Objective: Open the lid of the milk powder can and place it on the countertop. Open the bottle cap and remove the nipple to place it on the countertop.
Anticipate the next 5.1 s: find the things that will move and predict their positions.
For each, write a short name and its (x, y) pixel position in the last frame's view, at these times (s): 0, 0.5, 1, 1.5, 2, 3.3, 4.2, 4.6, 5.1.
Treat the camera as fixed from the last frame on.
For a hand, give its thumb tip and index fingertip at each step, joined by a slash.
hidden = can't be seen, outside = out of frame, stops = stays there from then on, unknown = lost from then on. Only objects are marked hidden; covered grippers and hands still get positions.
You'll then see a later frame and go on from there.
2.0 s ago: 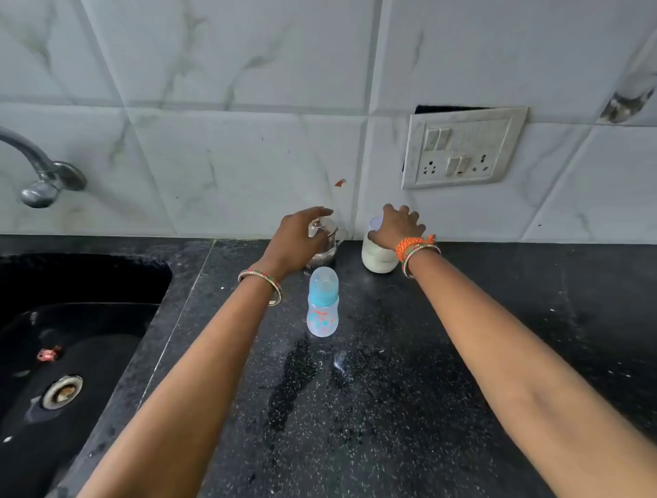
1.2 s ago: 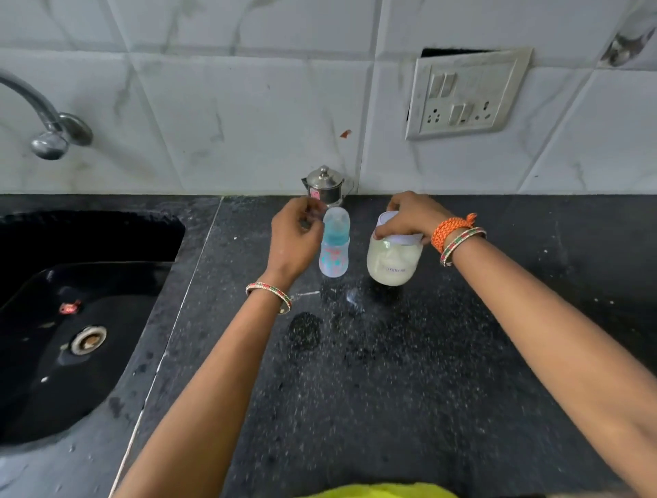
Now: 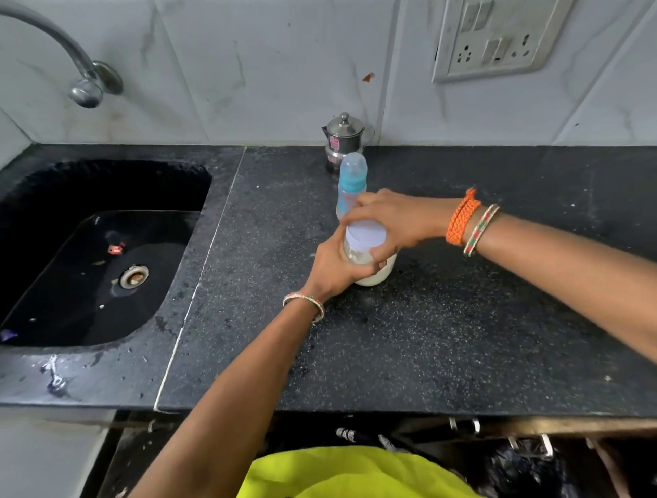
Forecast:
clear milk powder jar: (371, 263) (369, 255) (385, 247) (412, 218) (419, 196) stops
round lavender jar lid: (365, 235) (361, 228) (375, 222) (400, 195) (421, 195) (429, 248) stops
printed baby bottle body: (347, 205) (347, 205) (347, 205) (347, 205) (347, 205) (336, 217) (312, 246) stops
clear dome bottle cap: (353, 166) (353, 166) (353, 166) (353, 166) (353, 166) (339, 168) (340, 187) (359, 201) (359, 201)
bottle nipple with teal ring: (352, 183) (352, 183) (352, 183) (352, 183) (352, 183) (335, 197) (306, 219) stops
left hand: (381, 264)/(361, 227) (384, 265)/(365, 220) (398, 255)/(368, 211) (417, 235)/(386, 196) (383, 236)/(377, 195) (354, 210)/(331, 186) (323, 241)/(306, 216) stops
right hand: (370, 261)/(341, 227) (367, 233)/(353, 217) (382, 250)/(349, 203) (412, 220)/(376, 191) (406, 215)/(409, 169) (320, 189)/(331, 176) (337, 201)/(324, 191) (328, 190)/(314, 179) (291, 232)/(309, 203)

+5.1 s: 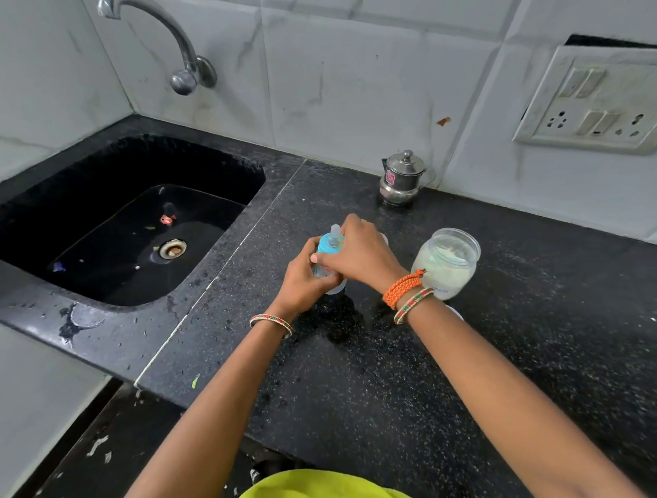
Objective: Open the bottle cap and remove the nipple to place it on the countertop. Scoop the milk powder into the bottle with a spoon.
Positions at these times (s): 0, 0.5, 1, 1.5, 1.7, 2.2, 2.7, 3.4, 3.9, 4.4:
printed baby bottle body: (330, 274) (335, 277) (335, 278) (336, 278) (336, 277) (336, 279) (337, 268) (336, 268) (340, 264) (340, 264)
bottle nipple with teal ring: (331, 243) (340, 248) (338, 247) (333, 246) (334, 247) (331, 248) (363, 227) (368, 296) stops
left hand: (345, 274)/(335, 245) (343, 284)/(348, 256) (344, 283)/(345, 255) (344, 282)/(345, 255) (343, 283)/(345, 255) (342, 283)/(343, 256) (346, 283)/(345, 250) (348, 289)/(344, 253) (386, 211)/(401, 193) (421, 238)/(421, 230)
right hand: (313, 257)/(341, 233) (347, 272)/(329, 247) (345, 260)/(326, 242) (321, 256)/(337, 234) (343, 258)/(322, 240) (316, 268)/(329, 216) (361, 237)/(364, 215) (367, 259)/(377, 245) (447, 258)/(467, 247) (478, 239)/(472, 234)

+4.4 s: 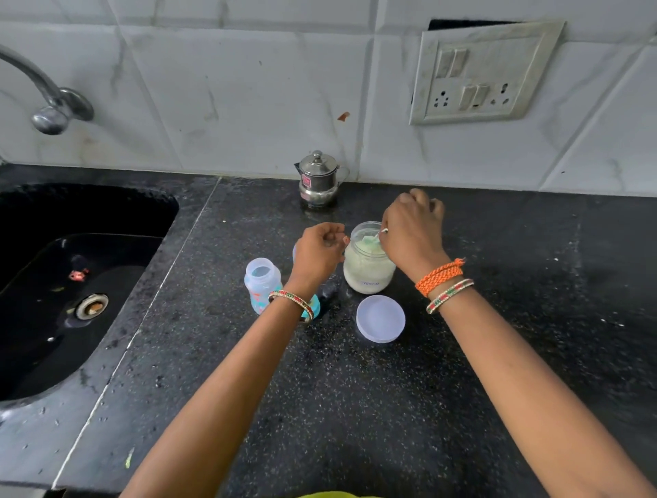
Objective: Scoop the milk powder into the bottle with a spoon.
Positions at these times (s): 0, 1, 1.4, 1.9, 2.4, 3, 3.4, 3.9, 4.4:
small mint plastic scoop: (374, 238) (391, 241) (394, 237) (386, 237) (312, 227) (268, 264) stops
left hand: (343, 238)/(342, 229) (356, 245)/(351, 236) (354, 248)/(349, 238) (335, 238)/(333, 229) (222, 274)/(226, 242) (270, 294)/(255, 264) stops
right hand: (393, 227)/(388, 223) (409, 228)/(408, 232) (416, 226)/(413, 228) (405, 231)/(405, 248) (333, 221)/(333, 236) (289, 257)/(286, 258) (297, 265)/(285, 268) (294, 268)/(283, 267) (293, 265)/(279, 263)

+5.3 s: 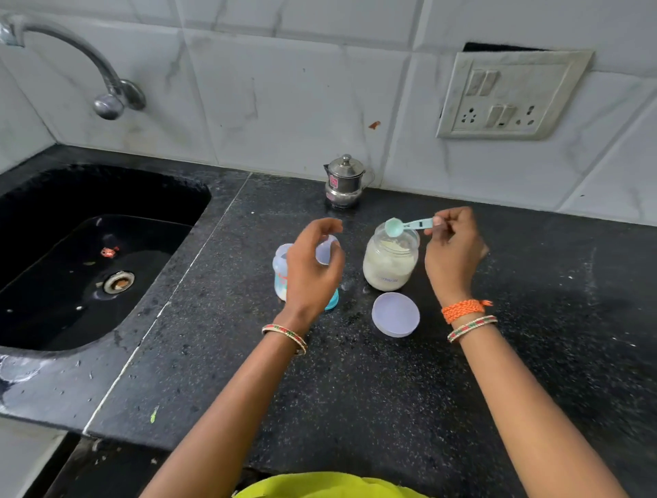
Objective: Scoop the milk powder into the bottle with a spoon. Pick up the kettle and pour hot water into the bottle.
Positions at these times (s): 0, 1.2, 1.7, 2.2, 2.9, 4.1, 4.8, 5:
printed baby bottle body: (283, 272) (283, 272) (283, 272) (283, 272) (288, 249) (296, 248) stops
small mint plastic scoop: (407, 226) hidden (395, 246) stops
small steel kettle: (344, 182) (344, 182) (345, 181) (357, 169) (339, 226) (355, 198) stops
left hand: (335, 242)/(339, 226) (309, 191)/(320, 174) (298, 179)/(307, 170) (273, 219)/(288, 199) (301, 260)/(285, 230) (308, 257)/(293, 228) stops
right hand: (436, 220)/(434, 217) (379, 190)/(382, 179) (350, 185)/(365, 178) (375, 174)/(389, 172) (356, 206)/(372, 200) (357, 182)/(368, 170) (364, 178)/(374, 166) (365, 169)/(372, 164)

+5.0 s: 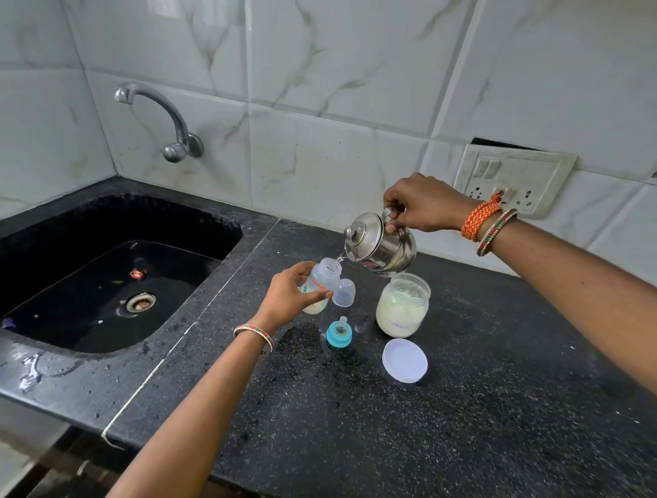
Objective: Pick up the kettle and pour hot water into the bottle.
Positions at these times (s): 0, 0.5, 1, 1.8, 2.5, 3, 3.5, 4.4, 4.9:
printed baby bottle body: (320, 285) (321, 287) (325, 285) (324, 289) (324, 292) (326, 290) (322, 274) (314, 304) (314, 304)
small steel kettle: (381, 244) (380, 243) (379, 243) (381, 241) (381, 242) (379, 246) (368, 243) (365, 238) (364, 238)
left hand: (330, 294)/(320, 268) (331, 296)/(322, 268) (335, 294)/(326, 268) (335, 297)/(324, 271) (335, 299)/(324, 273) (336, 298)/(326, 272) (321, 275)/(321, 256) (288, 292)/(304, 267) (296, 286)/(316, 266)
right hand: (389, 224)/(397, 220) (388, 222)/(394, 216) (387, 221)/(392, 217) (390, 215)/(391, 214) (390, 216)/(391, 214) (391, 226)/(394, 224) (390, 232)/(400, 227) (381, 246)/(389, 242) (384, 231)/(386, 215)

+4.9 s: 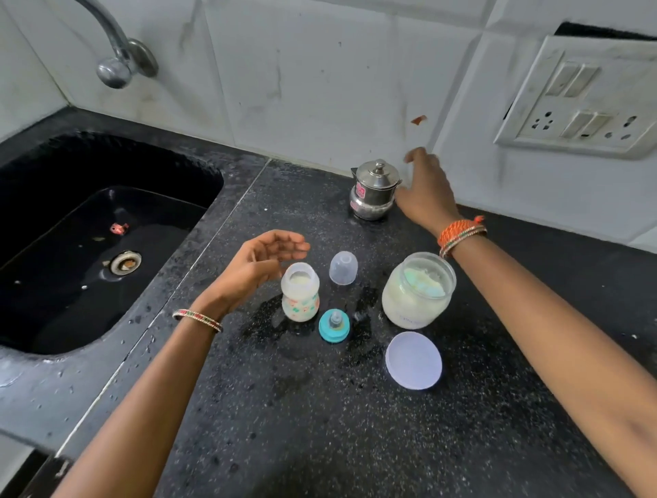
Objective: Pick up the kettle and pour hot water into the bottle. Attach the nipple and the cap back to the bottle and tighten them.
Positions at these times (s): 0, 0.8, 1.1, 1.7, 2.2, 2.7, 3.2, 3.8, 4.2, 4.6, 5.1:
printed baby bottle body: (300, 294) (299, 299) (299, 302) (300, 303) (299, 303) (298, 309) (290, 303) (288, 330) (300, 325) (311, 321) (309, 322)
clear dome bottle cap: (343, 268) (343, 268) (343, 268) (343, 268) (343, 268) (343, 268) (343, 268) (343, 268) (343, 268) (343, 268) (355, 263)
bottle nipple with teal ring: (334, 324) (303, 264) (298, 275) (297, 275) (301, 271) (301, 274) (295, 279) (284, 287) (313, 288) stops
left hand: (276, 272)/(302, 244) (303, 310)/(301, 274) (304, 309)/(300, 270) (306, 309)/(300, 274) (310, 310)/(300, 276) (308, 313)/(301, 280) (290, 299)/(294, 294) (296, 329)/(295, 304) (306, 307)/(310, 296) (328, 334)/(312, 288) (330, 335)/(313, 290)
right hand: (399, 188)/(403, 162) (308, 287)/(294, 254) (280, 283)/(294, 253) (283, 273)/(289, 229) (305, 291)/(297, 256) (291, 295)/(300, 264) (277, 293)/(298, 276) (274, 305)/(277, 277) (297, 305)/(318, 273) (347, 269)/(356, 239) (340, 260)/(370, 240)

